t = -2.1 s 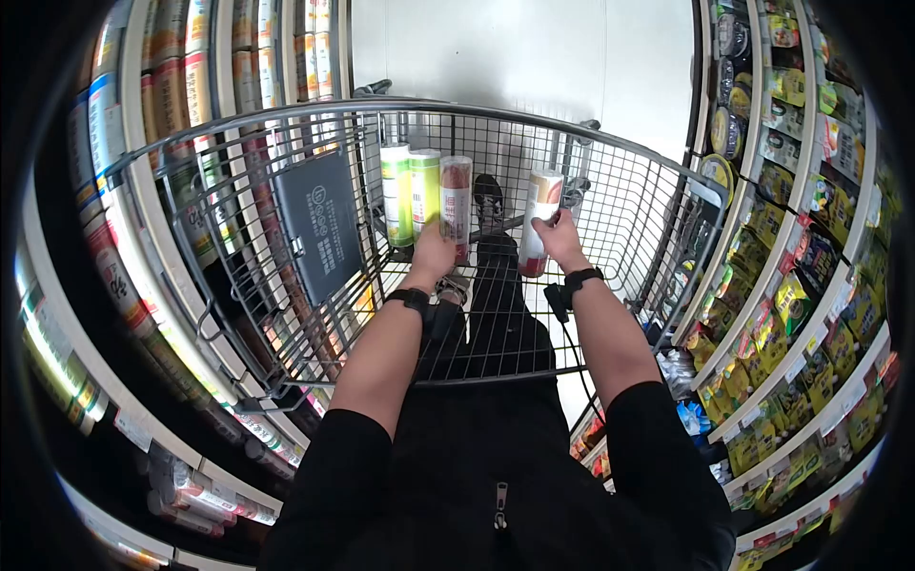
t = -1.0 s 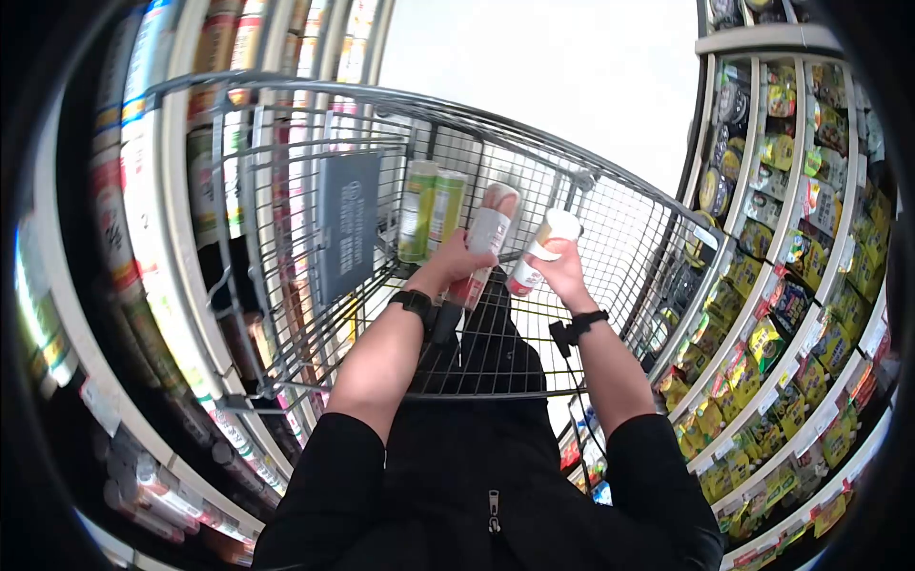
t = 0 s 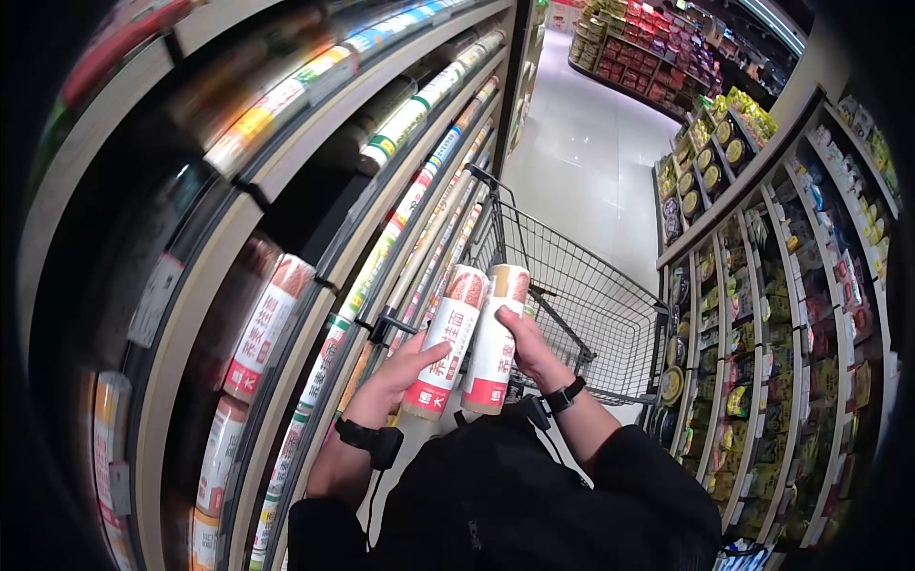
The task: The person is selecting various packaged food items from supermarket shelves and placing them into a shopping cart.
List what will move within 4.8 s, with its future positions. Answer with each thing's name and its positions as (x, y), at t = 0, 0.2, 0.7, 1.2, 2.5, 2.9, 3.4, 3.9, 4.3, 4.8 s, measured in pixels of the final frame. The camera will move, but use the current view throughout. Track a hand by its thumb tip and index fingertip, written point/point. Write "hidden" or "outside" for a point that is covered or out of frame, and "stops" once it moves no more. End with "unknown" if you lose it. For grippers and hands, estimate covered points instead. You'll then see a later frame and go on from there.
red and white buckwheat noodle pack: (446, 340) (419, 357) (356, 411) (348, 446) (348, 435) (347, 437) (354, 446) (351, 463) (358, 450) (342, 460)
red and white buckwheat noodle pack: (495, 338) (465, 354) (408, 379) (394, 411) (392, 410) (391, 408) (399, 406) (401, 395) (393, 423) (378, 430)
left hand: (449, 343)/(453, 331) (415, 359)/(421, 341) (346, 411)/(358, 387) (349, 454)/(348, 419) (346, 445)/(351, 413) (346, 445)/(351, 413) (359, 456)/(353, 419) (342, 473)/(347, 432) (320, 460)/(346, 421) (306, 474)/(339, 424)
right hand: (501, 305)/(487, 302) (465, 316)/(449, 316) (389, 338)/(373, 344) (364, 369)/(350, 375) (369, 365)/(357, 375) (368, 365)/(357, 373) (373, 361)/(360, 370) (368, 348)/(359, 367) (345, 397)/(332, 380) (324, 392)/(322, 395)

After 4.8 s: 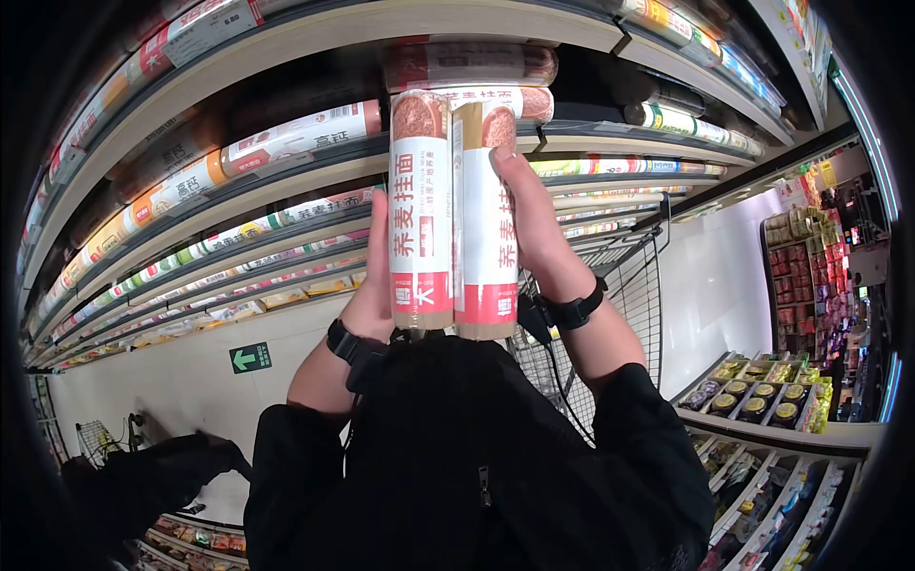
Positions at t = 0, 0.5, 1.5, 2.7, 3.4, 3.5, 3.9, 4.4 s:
red and white buckwheat noodle pack: (420, 208) (369, 227) (332, 240) hidden (327, 239) (329, 239) (325, 241) (321, 244)
red and white buckwheat noodle pack: (486, 218) (424, 233) (354, 243) hidden (354, 237) (356, 237) (352, 238) (347, 240)
red and white buckwheat noodle pack: (472, 66) (472, 66) (464, 74) (484, 61) (495, 63) (491, 60) (494, 51) (492, 50)
left hand: (377, 184)/(456, 183) (311, 222)/(396, 195) (287, 234)/(347, 204) unknown
right hand: (504, 143)/(475, 151) (437, 153)/(412, 167) (450, 51)/(450, 32) (470, 31)/(488, 4) (497, 86)/(507, 42) (489, 71)/(500, 25) (483, 25)/outside (470, 14)/outside

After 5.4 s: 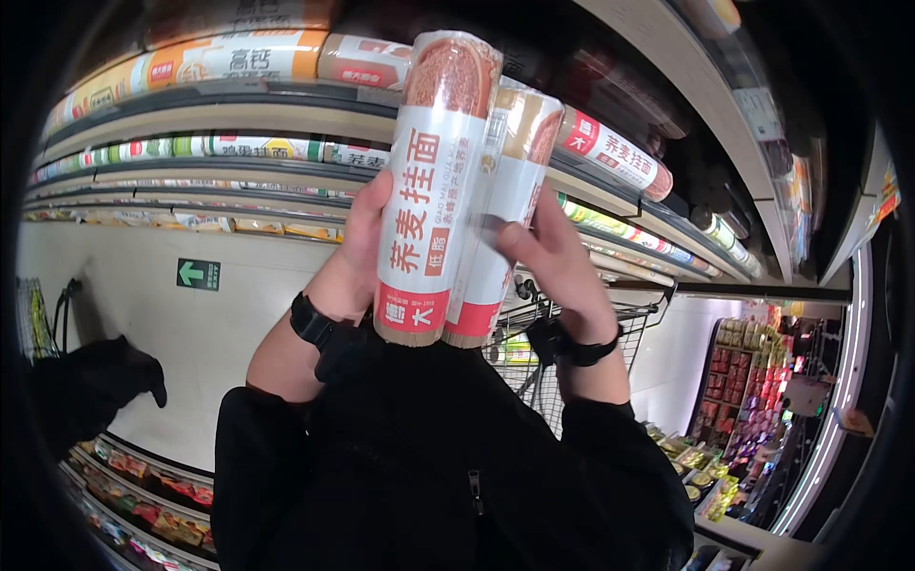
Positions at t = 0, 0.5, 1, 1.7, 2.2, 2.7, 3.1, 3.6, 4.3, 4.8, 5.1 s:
red and white buckwheat noodle pack: (432, 188) (491, 182) (415, 175) (383, 173) (401, 175) (471, 195) (554, 215) (645, 125) (620, 95) (647, 96) (682, 106)
red and white buckwheat noodle pack: (502, 214) (549, 218) (610, 157) (612, 93) (605, 83) (628, 91) (628, 91) hidden hidden hidden hidden
left hand: (372, 164)/(461, 162) (444, 154)/(503, 173) (381, 168)/(432, 156) (349, 163)/(407, 152) (367, 155)/(420, 150) (460, 219)/(480, 157) (518, 211)/(537, 165) (576, 115)/(565, 61) (562, 69)/(535, 42) (588, 61)/(581, 15) (586, 43)/(564, 7)
right hand: (494, 216)/(499, 167) (567, 197)/(547, 174) (674, 158)/(639, 143) (694, 76)/(675, 62) (669, 48)/(657, 51) (597, 135)/(576, 124) (657, 169)/(626, 145) (714, 165)/(691, 148) (671, 130)/(672, 127) (676, 132)/(687, 130) (672, 203)/(691, 196)

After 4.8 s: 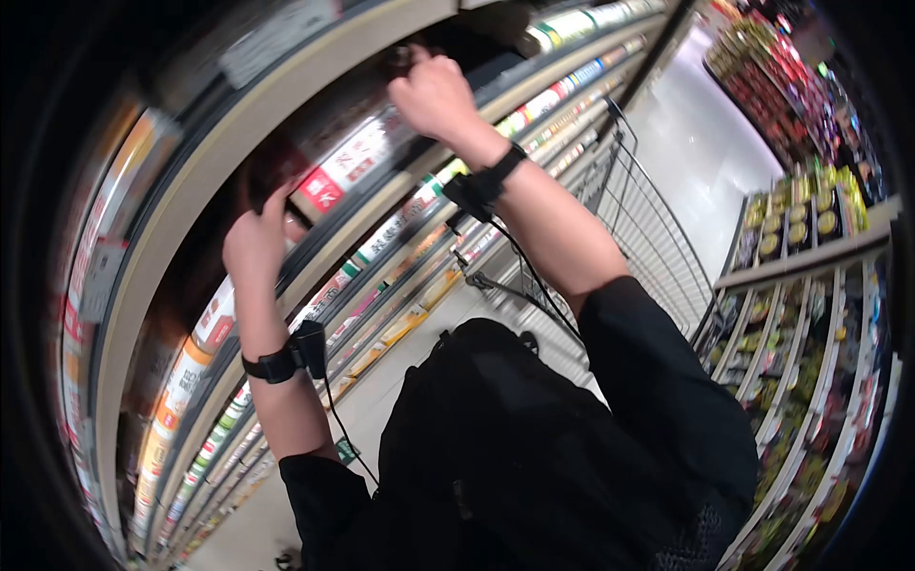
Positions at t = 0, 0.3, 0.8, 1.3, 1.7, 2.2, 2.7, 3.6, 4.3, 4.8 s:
red and white buckwheat noodle pack: (332, 126) (346, 87) stops
green and yellow noodle pack: hidden hidden (593, 257) (593, 257) (593, 257) (593, 257) (593, 257) (598, 248) (674, 208) (699, 218)
wire shopping cart: (615, 243) (615, 243) (616, 265) (624, 258) (643, 244) (650, 241) (655, 214) (650, 150) (707, 159) (785, 176)
left hand: (283, 182)/(246, 160) (270, 168)/(241, 163) (530, 186)/(533, 177) (537, 197)/(515, 183) (557, 198)/(538, 194) (555, 189)/(539, 190) (556, 187)/(548, 175) (558, 178)/(551, 167) (589, 179)/(598, 160) (680, 238)/(666, 218)
right hand: (401, 77)/(415, 51) (465, 133)/(477, 96) (638, 329)/(639, 337) (834, 274)/(832, 250) (825, 228)/(831, 209) (645, 316)/(645, 320) (624, 286)/(624, 294) (601, 238)/(616, 237) (691, 205)/(692, 196) (716, 214)/(715, 193)

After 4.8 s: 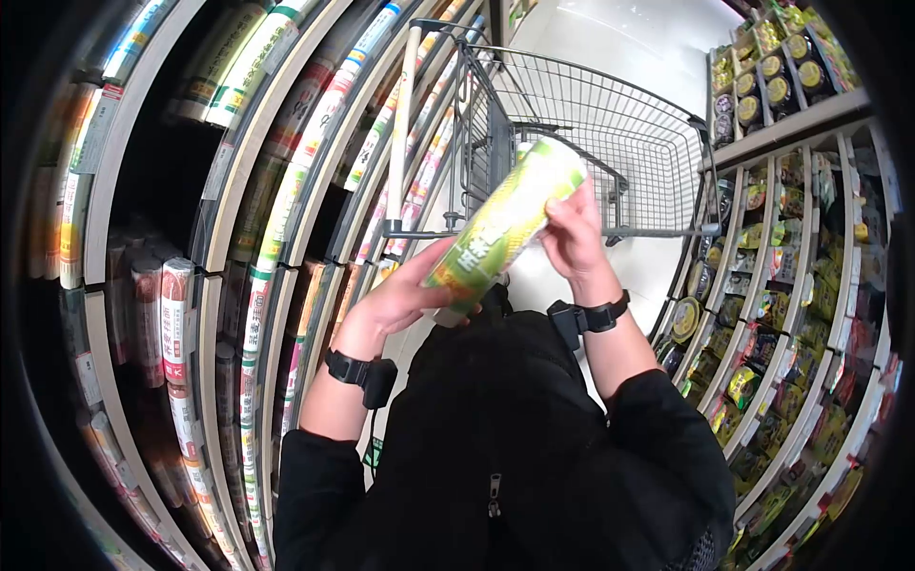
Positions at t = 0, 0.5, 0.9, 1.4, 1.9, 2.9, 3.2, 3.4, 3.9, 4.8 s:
green and yellow noodle pack: (505, 228) (467, 244) (439, 234) (336, 251) (305, 279) (328, 279) (315, 292) (311, 287) (306, 260) (303, 260)
wire shopping cart: (579, 154) (579, 154) (579, 154) (579, 154) (579, 154) (579, 154) (553, 100) (558, 102) (521, 87) (474, 87)
left hand: (455, 290)/(471, 234) (407, 294)/(426, 241) (376, 273)/(383, 227) (309, 290)/(304, 257) (293, 316)/(284, 294) (306, 325)/(301, 318) (301, 334)/(299, 332) (294, 326)/(297, 326) (281, 298)/(282, 297) (274, 292)/(275, 289)
right hand: (548, 200)/(558, 150) (539, 198)/(534, 170) (538, 174)/(524, 163) (421, 175)/(405, 165) (336, 212)/(336, 197) (427, 140)/(429, 98) (503, 121)/(518, 85) (510, 122)/(514, 87) (509, 142)/(511, 117) (469, 152)/(484, 135)

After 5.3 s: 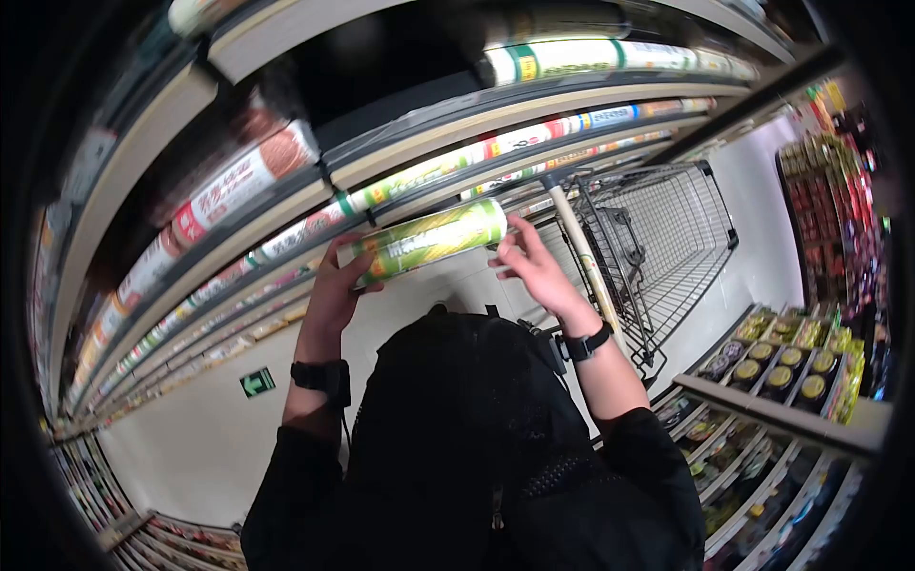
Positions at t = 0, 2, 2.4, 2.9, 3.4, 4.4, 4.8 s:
green and yellow noodle pack: hidden hidden (611, 254) (611, 254) (570, 269) (473, 242) (419, 226)
wire shopping cart: (646, 257) (646, 257) (672, 240) (664, 249) (642, 242) (637, 283) (637, 283)
left hand: (366, 248)/(362, 233) (376, 174)/(373, 175) (583, 213)/(593, 203) (565, 250)/(587, 229) (549, 277)/(569, 252) (419, 251)/(428, 229) (385, 251)/(367, 230)
right hand: (499, 246)/(504, 218) (551, 201)/(560, 186) (618, 269)/(634, 262) (616, 272)/(616, 268) (579, 288)/(582, 282) (533, 238)/(549, 177) (468, 198)/(472, 184)

